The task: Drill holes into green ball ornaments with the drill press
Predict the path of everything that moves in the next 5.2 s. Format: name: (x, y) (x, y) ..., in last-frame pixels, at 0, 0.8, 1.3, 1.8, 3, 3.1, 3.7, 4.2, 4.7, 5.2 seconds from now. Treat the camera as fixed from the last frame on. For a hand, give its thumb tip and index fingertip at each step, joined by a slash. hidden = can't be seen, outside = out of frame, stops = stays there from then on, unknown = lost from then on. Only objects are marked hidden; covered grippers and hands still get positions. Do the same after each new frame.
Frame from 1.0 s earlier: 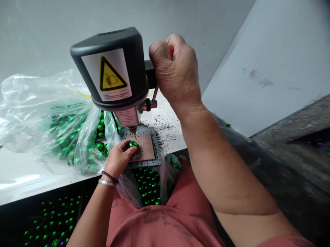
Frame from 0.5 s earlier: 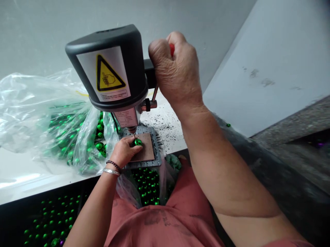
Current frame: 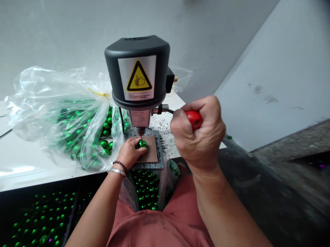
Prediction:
drill press feed lever with red knob: (193, 119) (185, 137) (192, 121) (196, 75) (198, 82) (198, 83) (199, 86) (199, 91) (199, 95) (200, 96)
green ball ornament: hidden hidden hidden hidden (110, 142) (118, 146) (129, 150) (132, 153) (136, 153) (137, 146)
green ball ornament: hidden hidden hidden hidden (109, 157) (115, 162) (125, 166) (129, 169) (128, 167) hidden
left hand: (145, 148)/(144, 141) (145, 149)/(143, 143) (145, 149)/(143, 142) (142, 182)/(144, 164) (106, 140)/(115, 136) (115, 145)/(122, 142) (124, 146)/(131, 152) (129, 147)/(135, 154) (135, 152)/(134, 152) (140, 149)/(139, 145)
right hand: (179, 110)/(185, 117) (173, 132)/(176, 129) (179, 114)/(179, 117) (181, 64)/(180, 80) (183, 71)/(183, 84) (183, 70)/(183, 85) (185, 74)/(185, 88) (185, 80)/(185, 92) (184, 85)/(187, 96) (185, 84)/(190, 96)

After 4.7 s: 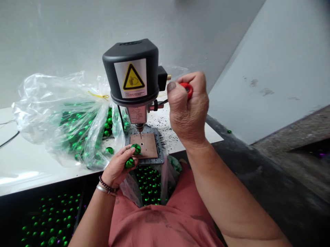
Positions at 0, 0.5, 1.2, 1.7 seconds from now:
drill press feed lever with red knob: (186, 90) (187, 91) (181, 61) (182, 63)
green ball ornament: (136, 149) (137, 143) (139, 142) (142, 141)
left hand: (136, 148)/(135, 148) (140, 146)/(139, 143) (142, 144)/(140, 140) (145, 144)/(142, 138)
right hand: (173, 83)/(177, 92) (173, 82)/(179, 92) (169, 50)/(178, 68) (170, 50)/(179, 68)

